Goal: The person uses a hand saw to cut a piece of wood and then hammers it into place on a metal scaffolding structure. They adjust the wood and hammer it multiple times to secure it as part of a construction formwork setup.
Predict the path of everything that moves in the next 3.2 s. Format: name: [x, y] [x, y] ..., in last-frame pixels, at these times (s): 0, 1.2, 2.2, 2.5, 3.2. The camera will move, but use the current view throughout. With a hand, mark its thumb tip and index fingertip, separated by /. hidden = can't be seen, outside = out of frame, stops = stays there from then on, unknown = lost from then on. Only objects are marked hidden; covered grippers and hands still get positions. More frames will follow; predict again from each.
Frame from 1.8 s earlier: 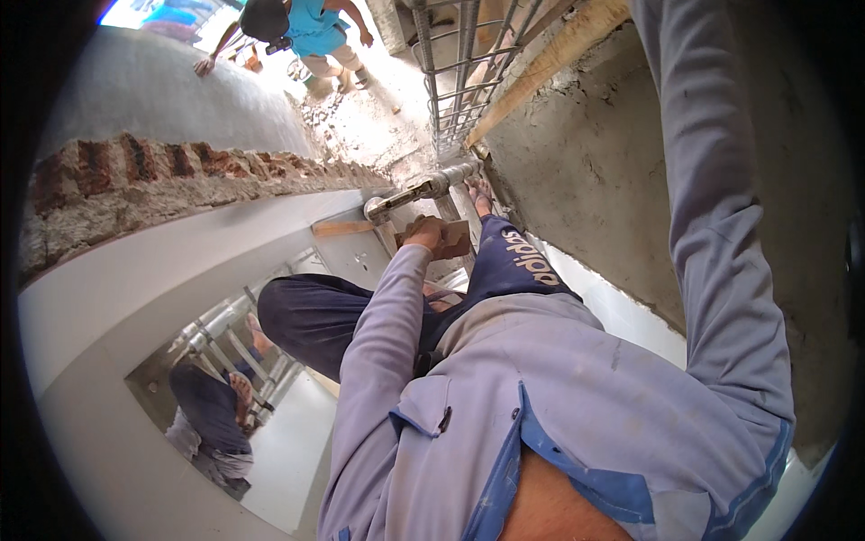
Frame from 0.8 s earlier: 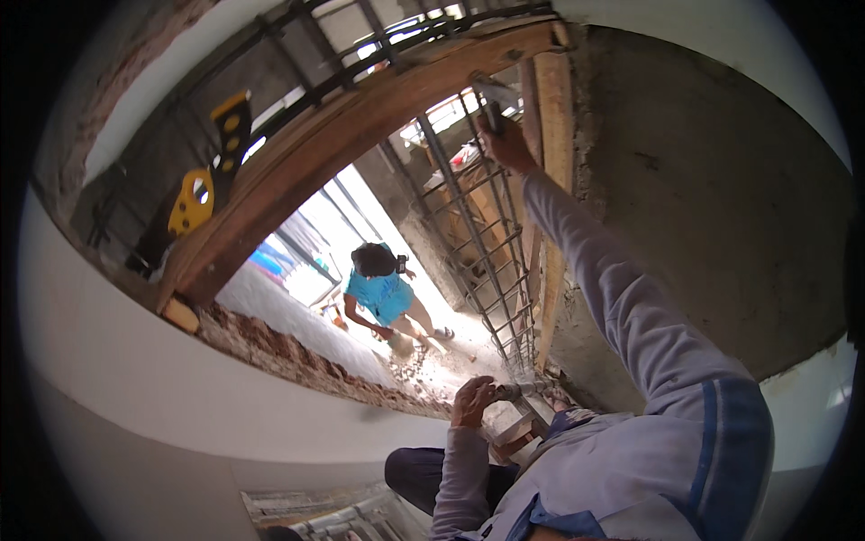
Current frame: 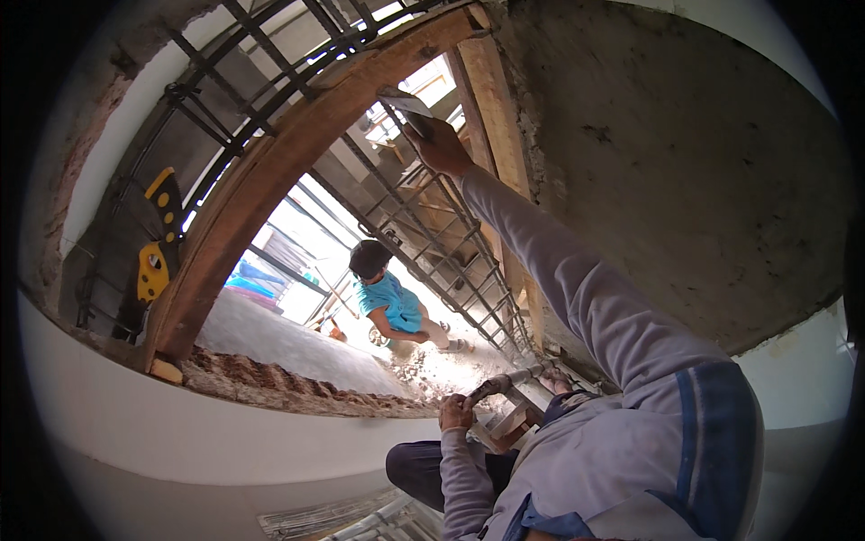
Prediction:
hatchet hammer with dark handle: [411, 114] [516, 89] [523, 171] [497, 188] [501, 165]
long wooden plank: [511, 176] [511, 176] [485, 244] [468, 251] [464, 236]
left hand: [471, 399]/[465, 400] [337, 180]/[340, 179] [326, 175]/[339, 181] [330, 173]/[333, 169] [345, 181]/[337, 174]
right hand: [406, 128]/[406, 120] [503, 115]/[521, 97] [482, 191]/[481, 169] [456, 208]/[448, 177] [457, 195]/[452, 174]

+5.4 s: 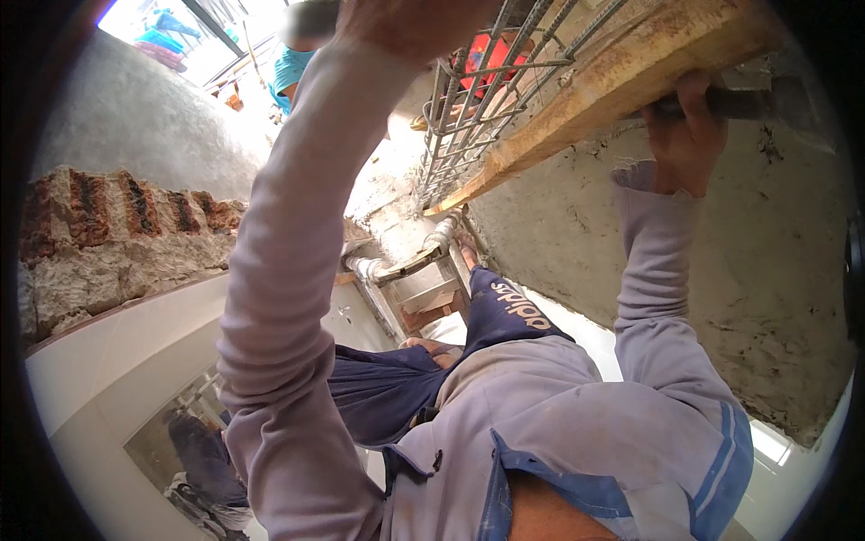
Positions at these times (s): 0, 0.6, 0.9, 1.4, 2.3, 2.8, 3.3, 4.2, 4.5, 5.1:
hatchet hammer with dark handle: [750, 104] [745, 129] [750, 154] [737, 180] [740, 179] [737, 163] [742, 158] [741, 156] [744, 160] [746, 163]
long wooden plank: [581, 115] [591, 142] [596, 153] [629, 161] [618, 160] [619, 153] [623, 149] [632, 145] [628, 150] [615, 156]
left hand: outside [383, 214]/[379, 213] [396, 238]/[395, 247] [426, 241]/[416, 241] [399, 223]/[398, 217] [380, 141]/[374, 136] [375, 161]/[374, 154] [380, 159]/[352, 174] [360, 116]/[341, 146] [352, 109]/[340, 129]
right hand: [674, 79]/[673, 65] [711, 104]/[711, 91] [733, 132]/[723, 111] [716, 159]/[705, 129] [727, 166]/[705, 116] [729, 164]/[702, 103] [729, 156]/[703, 100] [729, 158]/[695, 97] [733, 172]/[703, 108] [734, 180]/[707, 116]

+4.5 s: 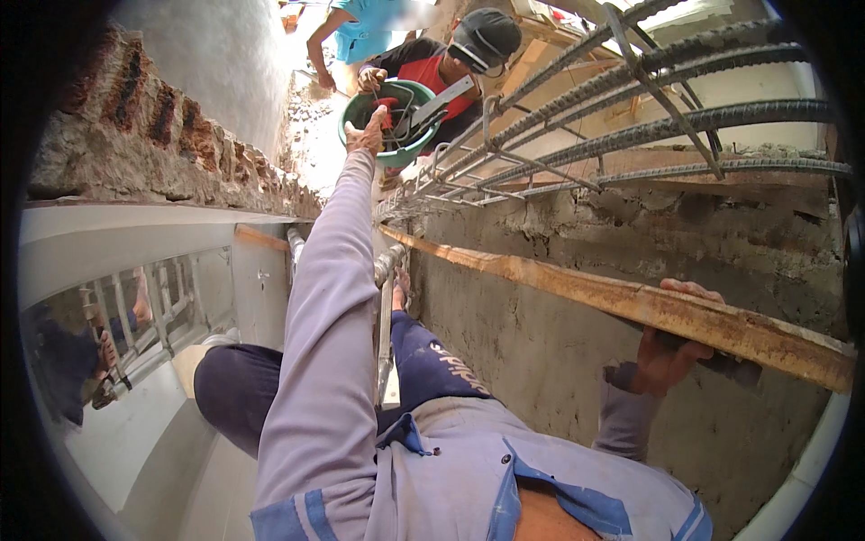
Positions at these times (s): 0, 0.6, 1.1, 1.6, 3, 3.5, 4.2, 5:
hatchet hammer with dark handle: [716, 361] [718, 367] [721, 358] [699, 340] [681, 283] [681, 268] [673, 250] [666, 221]
long wooden plank: [615, 296] [600, 296] [611, 294] [674, 299] [635, 253] [628, 239] [625, 228] [603, 203]
left hand: [384, 107]/[349, 124] [381, 96]/[358, 107] [363, 138]/[358, 143] [530, 96]/[493, 39] [638, 80]/[612, 42] [627, 80]/[595, 4] [332, 268]/[325, 243] [372, 220]/[357, 173]
right hand: [700, 367]/[707, 296] [698, 376]/[708, 307] [704, 360]/[707, 289] [689, 325]/[674, 277] [668, 270]/[674, 234] [676, 254]/[668, 218] [699, 238]/[682, 193] [689, 201]/[680, 183]

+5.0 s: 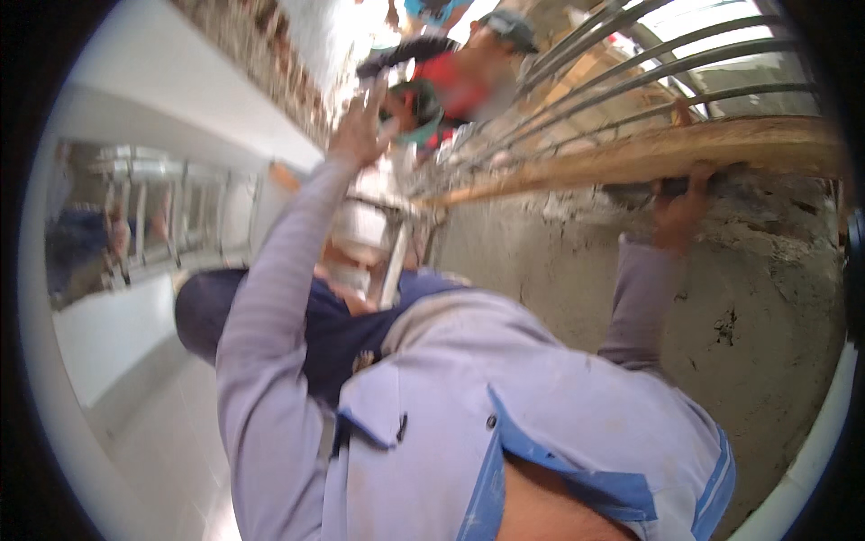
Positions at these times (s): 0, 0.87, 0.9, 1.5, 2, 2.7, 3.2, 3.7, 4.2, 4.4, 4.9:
hatchet hammer with dark handle: [672, 187] [671, 167] [672, 168] [655, 175] [656, 174] [663, 176] [660, 171] [659, 177] [658, 170] stops
long wooden plank: [615, 162] [623, 141] [624, 142] [616, 149] [619, 146] [630, 143] [628, 140] [633, 146] [630, 138] [631, 139] [621, 137]
green bucket of tools: [411, 111] [411, 111] [411, 111] [411, 111] [409, 89] [398, 116] [393, 130] [395, 138] stops
left hand: [408, 146]/[403, 107] [349, 107]/[353, 112] [350, 106]/[354, 112] [367, 108]/[369, 96] [395, 46]/[405, 56] [389, 84]/[400, 93] [388, 100]/[397, 107] [386, 119]/[388, 121] [385, 110]/[388, 121] stops
right hand: [692, 166]/[687, 157] [678, 144]/[668, 128] [677, 144]/[668, 129] [673, 150]/[657, 148] [658, 154]/[645, 156] [668, 151]/[655, 142] [672, 150]/[651, 149] [670, 149]/[651, 153] [663, 144]/[651, 148] stops

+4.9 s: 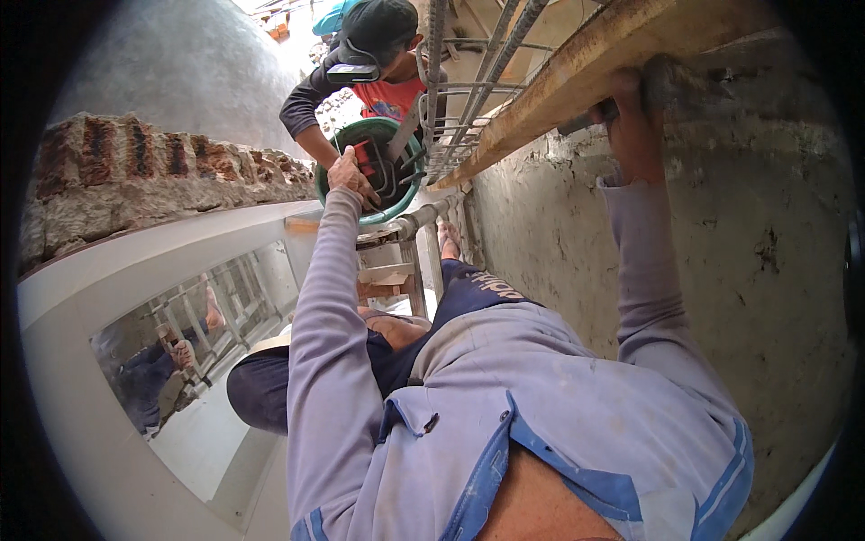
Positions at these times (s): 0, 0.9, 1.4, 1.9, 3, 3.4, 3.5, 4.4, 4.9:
hatchet hammer with dark handle: [624, 103] [617, 104] [631, 85] [621, 94] [623, 94] [613, 95] [609, 109] [595, 99] [550, 101]
long wooden plank: [561, 92] [551, 102] [551, 93] [544, 99] [544, 99] [537, 95] [529, 101] [516, 88] [482, 101]
green bucket of tools: [370, 170] [368, 171] [326, 169] [293, 239] [364, 305] [365, 306] [367, 305] [385, 309] [385, 309]
left hand: [350, 147]/[357, 164] [332, 139]/[336, 157] [269, 132]/[276, 153] [162, 236]/[181, 281] [362, 350]/[361, 374] [363, 352]/[363, 371] [367, 350]/[365, 363] [541, 107]/outside [507, 43]/outside
right hand: [611, 70]/[602, 78] [617, 66]/[598, 73] [601, 67]/[596, 63] [607, 60]/[600, 52] [609, 68]/[604, 62] [589, 70]/[593, 54] [581, 88]/[586, 64] [526, 111]/[532, 74] [483, 121]/[487, 90]

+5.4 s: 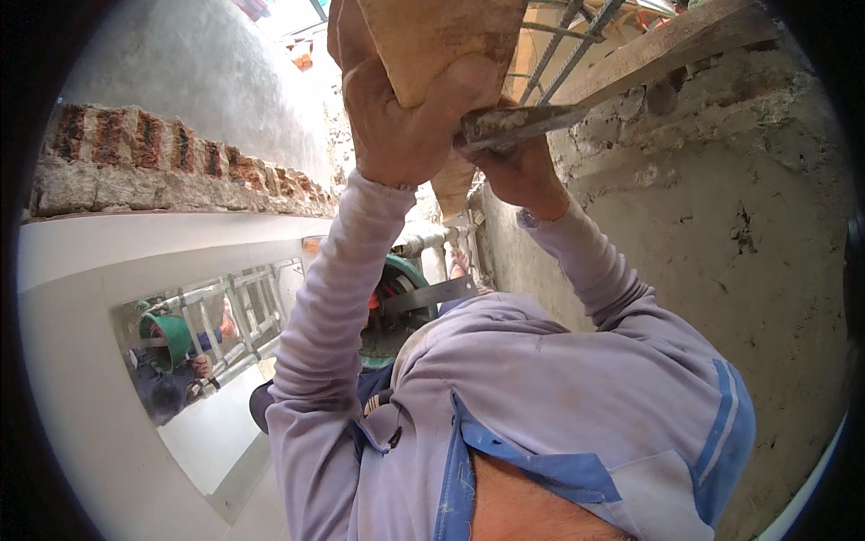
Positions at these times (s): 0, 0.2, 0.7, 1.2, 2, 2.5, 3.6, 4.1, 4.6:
hatchet hammer with dark handle: [503, 131] [495, 115] [491, 124] [568, 142] [573, 91] [553, 129] [498, 281] [498, 314] [497, 285]
long wooden plank: [446, 101] [429, 78] [437, 51] [409, 47] [411, 75] [410, 104] [451, 124] [447, 141] [415, 162]
left hand: [444, 80]/[411, 41] [436, 81]/[401, 38] [470, 80]/[454, 61] [448, 83]/[420, 52] [401, 46]/[354, 11] [370, 57]/[370, 13] [425, 27]/outside [421, 30]/outside [308, 93]/[335, 23]
right hand: [447, 149]/[451, 113] [451, 138]/[453, 105] [450, 138]/[458, 97] [521, 129]/[534, 103] [574, 49]/[553, 53] [570, 87]/[566, 76] [478, 254]/[480, 254] [482, 316]/[490, 314] [483, 298]/[492, 297]

